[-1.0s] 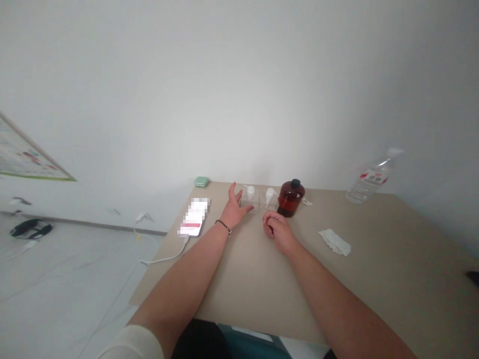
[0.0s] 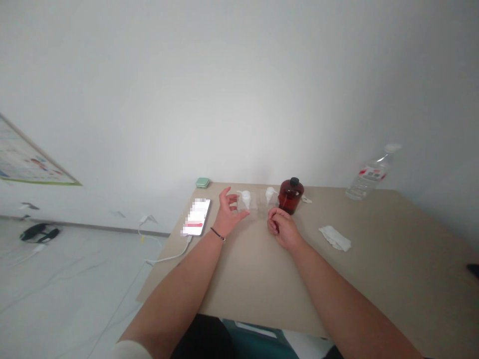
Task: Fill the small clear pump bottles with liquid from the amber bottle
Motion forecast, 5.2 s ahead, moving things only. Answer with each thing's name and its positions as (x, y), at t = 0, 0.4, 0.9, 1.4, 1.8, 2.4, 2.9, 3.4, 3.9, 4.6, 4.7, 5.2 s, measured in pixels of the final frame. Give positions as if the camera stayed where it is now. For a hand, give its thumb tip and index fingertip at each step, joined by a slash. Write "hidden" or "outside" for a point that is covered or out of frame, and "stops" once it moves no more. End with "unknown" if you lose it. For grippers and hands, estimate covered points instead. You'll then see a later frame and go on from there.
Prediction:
small clear square bottle: (248, 206) (255, 223) (258, 223) stops
white pump head: (245, 196) (254, 215) (261, 217) stops
left hand: (249, 212)/(231, 189) (258, 234)/(242, 201) (262, 237)/(253, 205) (263, 237)/(258, 214) (262, 237)/(260, 212) (262, 236)/(260, 208) (262, 234)/(266, 210) (266, 238)/(265, 204) (266, 237)/(264, 202) stops
right hand: (270, 219)/(271, 218) (269, 222)/(266, 215) (256, 223)/(258, 214) (256, 221)/(259, 217) (257, 220)/(257, 216) (258, 221)/(260, 216) (259, 220)/(259, 215) (257, 221)/(261, 217) (257, 221)/(258, 217) (260, 218)/(260, 215) stops

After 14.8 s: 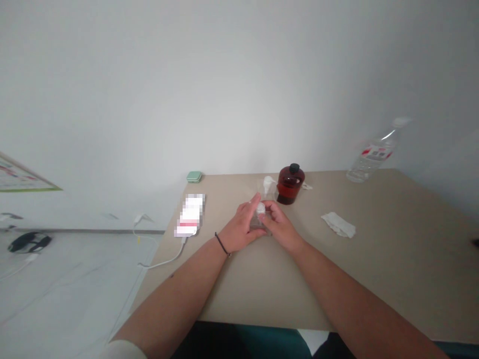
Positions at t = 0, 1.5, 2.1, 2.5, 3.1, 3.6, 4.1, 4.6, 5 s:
white pump head: (261, 208) (261, 208) (262, 209) (261, 200) (324, 177) (309, 196) (307, 199) (311, 197) (307, 197)
left hand: (267, 232)/(260, 194) (267, 233)/(261, 194) (267, 233)/(262, 198) (267, 236)/(249, 190) (267, 235)/(254, 195) (266, 234)/(255, 197) (266, 233)/(256, 198) (266, 233)/(256, 198) (267, 235)/(254, 195)
right hand: (259, 214)/(258, 208) (259, 214)/(258, 206) (254, 213)/(256, 205) (254, 206)/(257, 205) (318, 183)/(322, 174) (306, 201)/(305, 191) (307, 204)/(304, 196) (311, 201)/(310, 190) (302, 199)/(299, 189)

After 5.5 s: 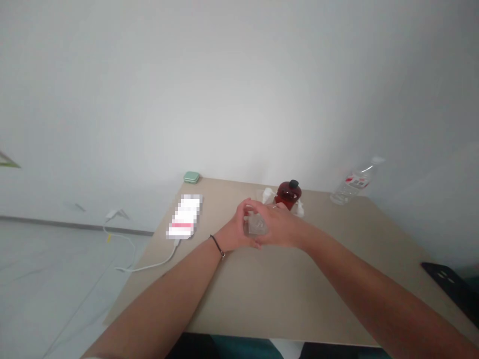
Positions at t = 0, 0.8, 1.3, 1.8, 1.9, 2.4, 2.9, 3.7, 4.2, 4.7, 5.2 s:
small clear square bottle: (256, 223) (268, 168) (246, 195) (243, 199) stops
amber bottle: (287, 196) (287, 196) (287, 196) (287, 196) (287, 196) (287, 196) (286, 198) (263, 233) (258, 230) stops
black bottle cap: (293, 184) (293, 184) (293, 184) (293, 184) (293, 184) (293, 184) (294, 181) (272, 218) (265, 219) stops
left hand: (264, 247)/(251, 199) (218, 193)/(231, 202) (225, 195)/(232, 216) (225, 194)/(227, 214) (225, 194)/(227, 214) (228, 194)/(226, 214) (230, 195)/(226, 214) (263, 254)/(256, 208) (262, 255)/(262, 214) stops
right hand: (255, 239)/(245, 205) (263, 181)/(249, 138) (248, 198)/(232, 170) (246, 203)/(230, 177) (246, 202)/(231, 177) (272, 172)/(271, 140) (291, 184)/(290, 185) (269, 218)/(265, 220) (257, 222)/(261, 218) (268, 219)/(261, 204) (270, 216)/(262, 205)

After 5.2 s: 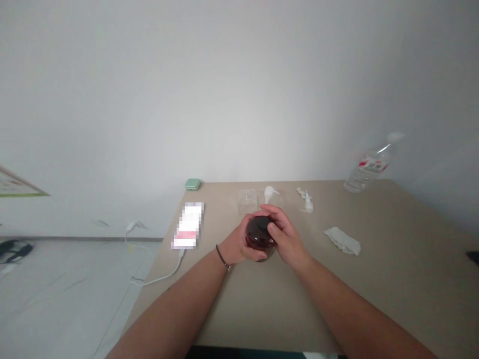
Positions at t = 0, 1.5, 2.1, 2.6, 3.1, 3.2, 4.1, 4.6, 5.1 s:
amber bottle: (260, 233) (263, 235) (260, 236) (263, 231) (270, 239) (271, 242) (267, 237) stops
black bottle cap: (263, 223) (266, 226) (267, 222) (269, 220) (267, 221) (269, 223) (318, 197) (304, 223) (305, 225)
right hand: (268, 221)/(260, 207) (277, 217)/(265, 213) (279, 220)/(265, 209) (277, 213)/(266, 211) (280, 218)/(267, 212) (275, 225)/(266, 213) (312, 199)/(315, 200) (300, 227)/(301, 224) (305, 230)/(302, 220)

